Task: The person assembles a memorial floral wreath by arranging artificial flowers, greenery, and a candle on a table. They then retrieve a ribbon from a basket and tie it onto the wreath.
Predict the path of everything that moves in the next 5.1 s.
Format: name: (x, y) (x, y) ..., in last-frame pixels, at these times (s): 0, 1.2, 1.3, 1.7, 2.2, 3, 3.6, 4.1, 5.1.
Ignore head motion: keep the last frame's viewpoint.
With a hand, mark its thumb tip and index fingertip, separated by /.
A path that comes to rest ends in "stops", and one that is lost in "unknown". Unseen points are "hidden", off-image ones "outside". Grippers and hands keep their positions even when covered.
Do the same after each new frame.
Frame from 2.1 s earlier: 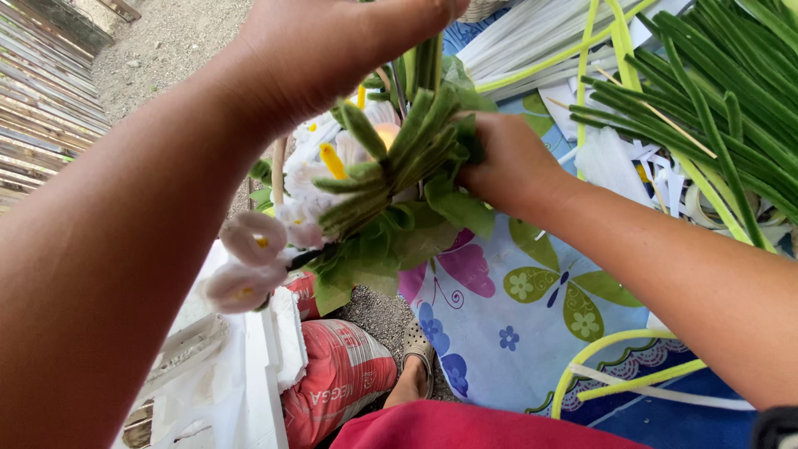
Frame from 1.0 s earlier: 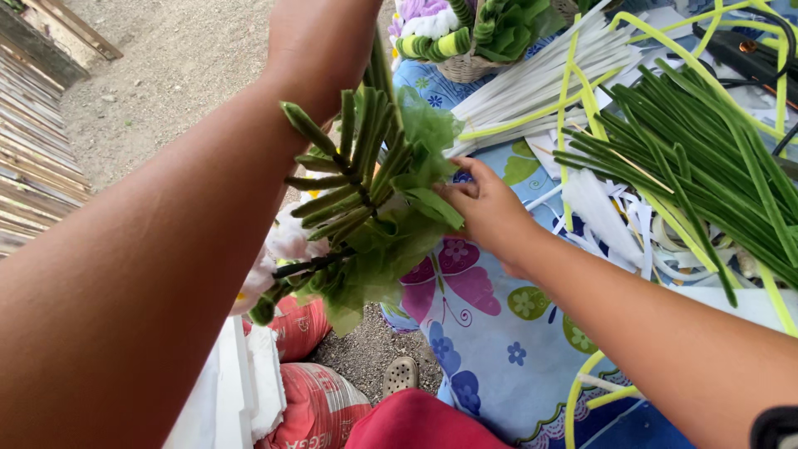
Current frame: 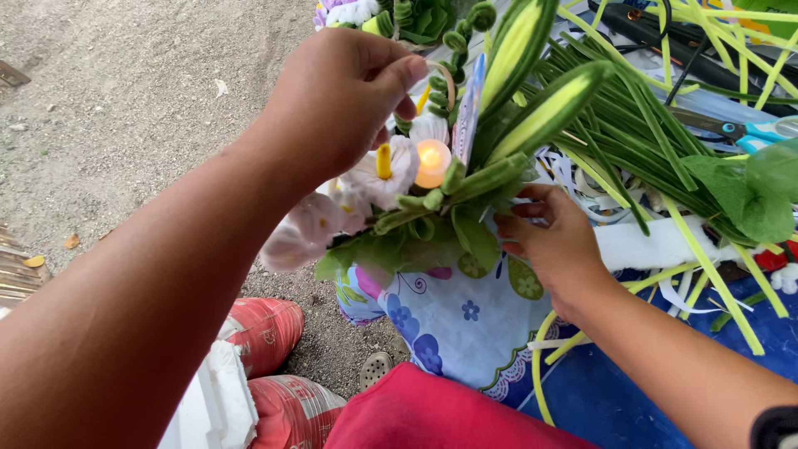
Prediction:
left hand: (418, 68)/(418, 84) (511, 77)/(457, 33) (502, 95)/(449, 32) (456, 84)/(423, 22) (473, 78)/(435, 16) (503, 97)/(433, 41) (487, 104)/(419, 45) (481, 109)/(409, 49) (486, 120)/(407, 45)
right hand: (501, 216)/(501, 199) (460, 196)/(456, 178) (462, 194)/(457, 177) (451, 200)/(457, 182) (448, 207)/(451, 182) (462, 192)/(473, 151) (488, 218)/(487, 188) (509, 172)/(497, 142) (532, 137)/(513, 132)

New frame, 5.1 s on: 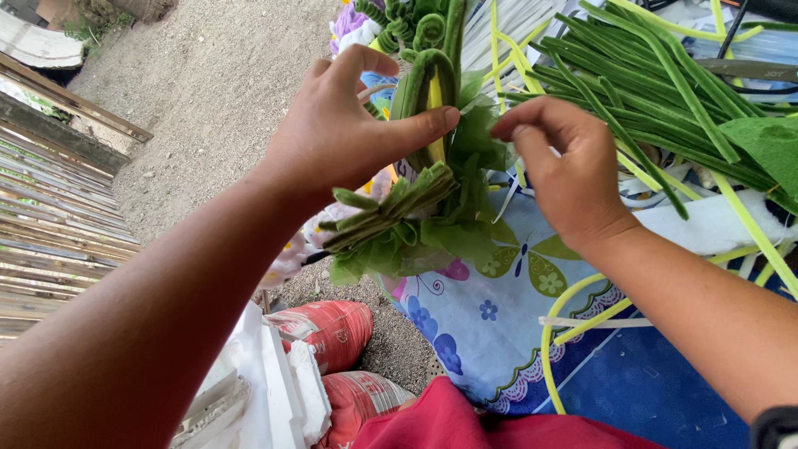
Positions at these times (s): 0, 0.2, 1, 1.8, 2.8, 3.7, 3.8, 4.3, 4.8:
white pipe-cleaner flower basket with candle and memorial card: (405, 193) (404, 193) (402, 187) (403, 185) (421, 180) (412, 194) (405, 189) (385, 183) (394, 186)
left hand: (445, 132)/(378, 72) (443, 133)/(371, 51) (354, 95)/(354, 107) (349, 98)/(357, 108) (394, 88)/(391, 111) (370, 97)/(390, 102) (371, 98)/(393, 104) (367, 107)/(398, 115) (387, 105)/(412, 96)
right hand: (518, 133)/(499, 132) (501, 138)/(493, 116) (479, 209)/(469, 155) (468, 171)/(474, 141) (485, 143)/(481, 124) outside outside outside outside

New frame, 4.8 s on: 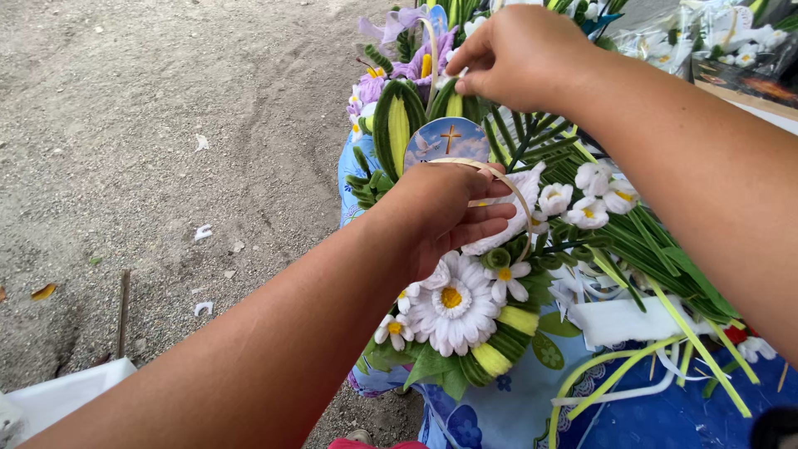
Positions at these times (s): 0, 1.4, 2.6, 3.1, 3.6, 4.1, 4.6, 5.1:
white pipe-cleaner flower basket with candle and memorial card: (468, 249) (476, 203) (478, 227) (479, 236) (476, 235) (504, 214) (522, 245) (517, 290)
left hand: (487, 180)/(500, 178) (462, 143)/(474, 124) (462, 150)/(467, 139) (444, 151)/(456, 111) (344, 285)/(351, 277) (354, 341)/(366, 327) (365, 353)/(378, 336) (352, 389)/(368, 367)
right hand: (466, 84)/(461, 67) (588, 234)/(581, 228) (538, 240)/(540, 246) (568, 229)/(576, 241) (526, 166)/(531, 146) (560, 119)/(562, 109) (604, 170)/(609, 162) (592, 225)/(601, 208)

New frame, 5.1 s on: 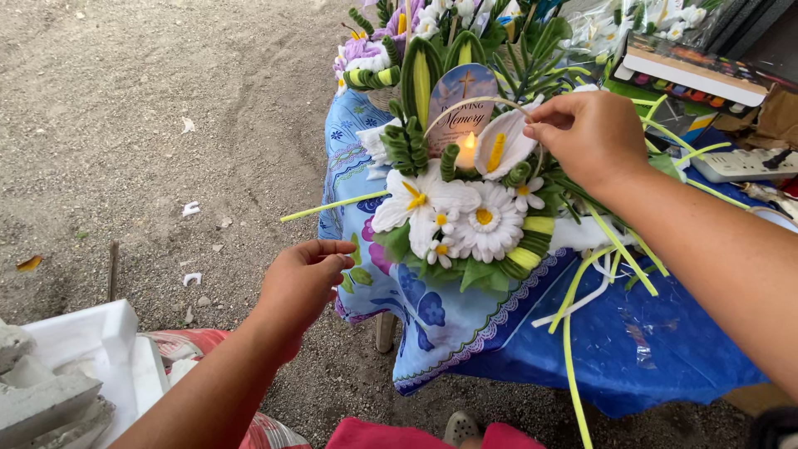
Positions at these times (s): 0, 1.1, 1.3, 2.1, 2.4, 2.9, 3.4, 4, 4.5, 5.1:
white pipe-cleaner flower basket with candle and memorial card: (471, 177) (488, 166) stops
left hand: (343, 262)/(355, 253) (420, 194)/(428, 188) (430, 194)/(436, 189) (442, 201)/(449, 196) (441, 200)/(448, 195) (437, 204)/(445, 198) (404, 199)/(411, 194) (403, 158)/(394, 141) (410, 137)/(399, 133) (393, 139)/(378, 151)
right hand: (529, 131)/(537, 120) (462, 115)/(466, 139) (457, 119)/(465, 143) (458, 118)/(463, 145) (457, 119)/(463, 149) (465, 120)/(466, 143) (520, 73)/(512, 67) (561, 158)/(559, 151) (538, 114)/(539, 97) (521, 117)/(521, 115)

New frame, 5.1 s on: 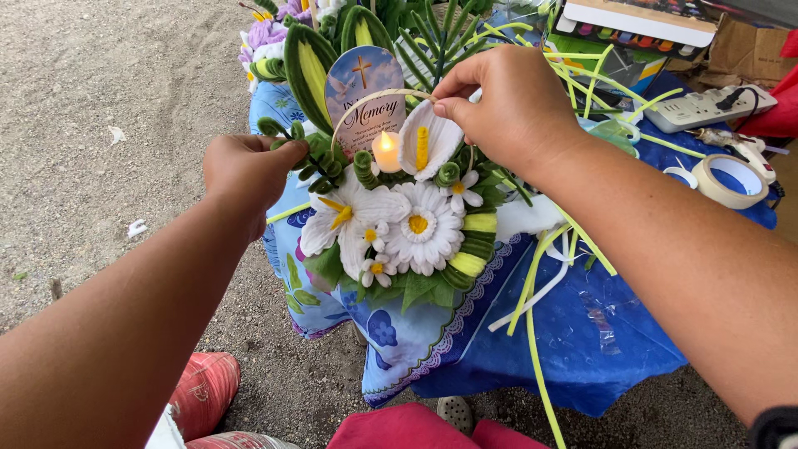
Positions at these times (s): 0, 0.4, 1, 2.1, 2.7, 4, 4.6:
left hand: (302, 146)/(288, 163) (318, 145)/(299, 146) (310, 148)/(293, 157) (320, 157)/(297, 171) (325, 154)/(298, 153) (339, 187)/(302, 166) (321, 163)/(307, 156)
right hand: (439, 106)/(440, 103) (450, 107)/(449, 103) (438, 104)/(442, 100) (450, 101)/(452, 98) (448, 102)/(448, 98) (448, 104)/(448, 99) (471, 96)/(463, 85)

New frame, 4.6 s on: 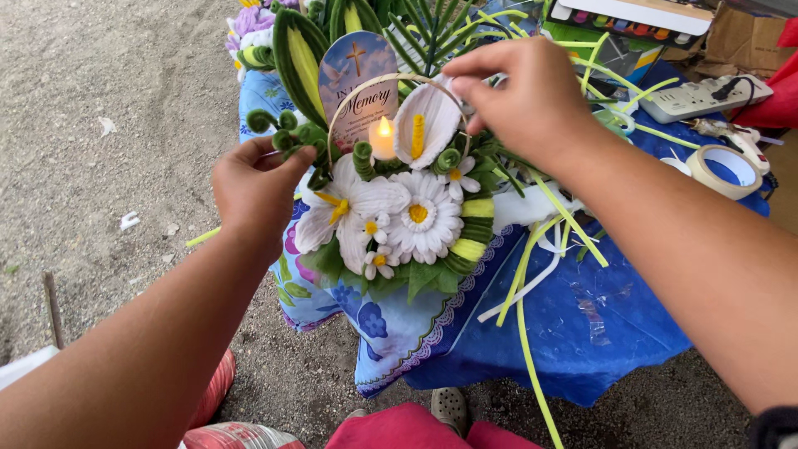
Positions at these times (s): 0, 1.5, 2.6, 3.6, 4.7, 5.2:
left hand: (310, 152)/(296, 145) (326, 182)/(311, 190) (330, 189)/(310, 181) (354, 232)/(337, 218) (345, 218)/(304, 214) (352, 223)/(346, 215)
right hand: (462, 83)/(454, 72) (490, 134)/(489, 138) (489, 133)/(489, 138) (360, 220)/(368, 210) (356, 221)/(380, 224) (359, 236)/(371, 221)

